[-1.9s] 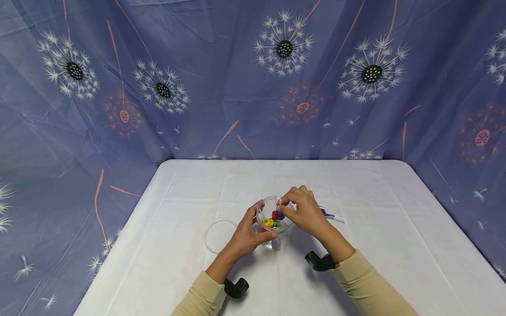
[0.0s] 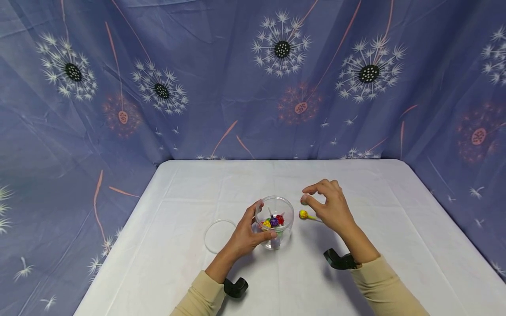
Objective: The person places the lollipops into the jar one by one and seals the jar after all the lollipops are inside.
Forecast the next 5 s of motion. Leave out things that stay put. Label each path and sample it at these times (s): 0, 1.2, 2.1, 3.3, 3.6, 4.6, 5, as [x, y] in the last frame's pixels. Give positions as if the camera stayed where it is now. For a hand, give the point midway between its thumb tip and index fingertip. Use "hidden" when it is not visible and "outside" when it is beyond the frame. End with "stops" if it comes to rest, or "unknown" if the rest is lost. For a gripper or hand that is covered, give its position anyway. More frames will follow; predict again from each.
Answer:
purple lollipop: [322, 212] [322, 212] [321, 213] [325, 214] [321, 207] [282, 203] [275, 216]
right hand: [308, 197] [336, 210] [341, 217] [339, 208] [335, 201] [295, 195] [283, 209]

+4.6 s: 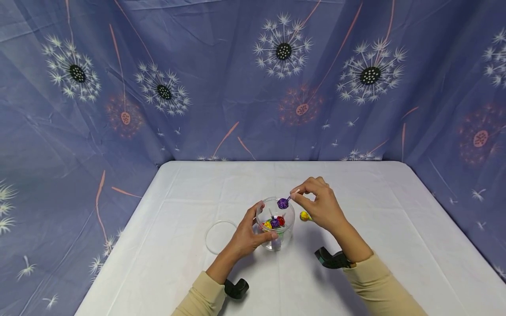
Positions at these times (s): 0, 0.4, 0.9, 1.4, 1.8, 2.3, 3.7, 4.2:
purple lollipop: [283, 204] [276, 217] [276, 222] stops
right hand: [296, 196] [284, 209] [280, 216] [284, 211] [298, 199] [316, 193] [322, 222] [323, 222]

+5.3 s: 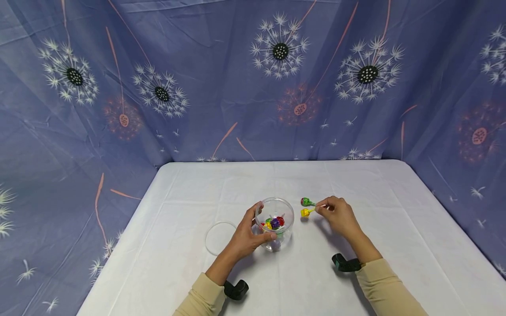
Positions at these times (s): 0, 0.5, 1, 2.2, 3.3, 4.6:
yellow lollipop: [305, 212] [300, 202] [285, 201] [270, 216] stops
right hand: [321, 208] [317, 197] [302, 195] [273, 209] [290, 192] [322, 194]

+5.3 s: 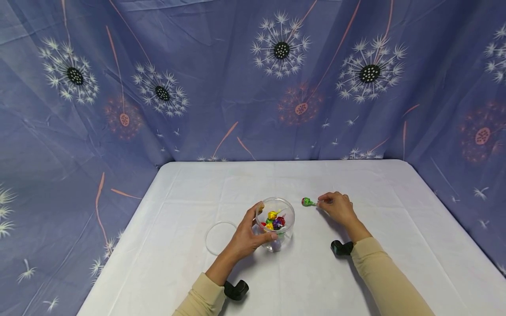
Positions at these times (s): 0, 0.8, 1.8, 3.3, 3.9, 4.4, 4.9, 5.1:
green lollipop: [307, 202] [307, 203] [305, 199] [272, 210] [273, 217] [266, 220] stops
right hand: [324, 202] [324, 206] [321, 196] [282, 201] [276, 208] [275, 208] [288, 196] [296, 194]

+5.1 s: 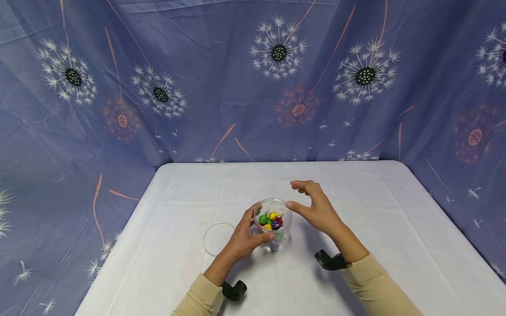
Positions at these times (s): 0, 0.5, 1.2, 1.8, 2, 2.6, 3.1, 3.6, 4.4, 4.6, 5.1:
left hand: [272, 219] [273, 219] [271, 219] [271, 219] [270, 219] [243, 221] [226, 231] [222, 239] [221, 240] [221, 239] [221, 235]
right hand: [293, 195] [295, 210] [286, 218] stops

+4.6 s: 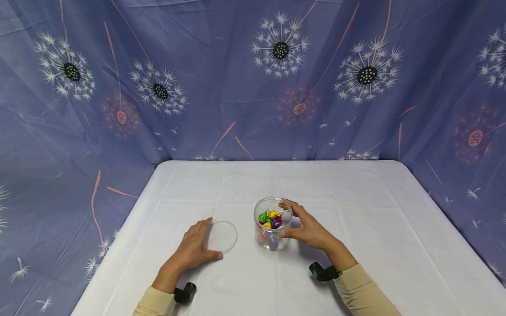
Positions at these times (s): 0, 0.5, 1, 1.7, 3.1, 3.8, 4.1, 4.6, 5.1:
clear round plastic lid: [221, 237] [222, 233] [224, 225] [232, 218] [244, 207] [263, 204] [271, 208] [276, 211] [276, 213]
left hand: [220, 237] [220, 234] [223, 226] [231, 219] [249, 206] [269, 203] [278, 206] [281, 209] [281, 212]

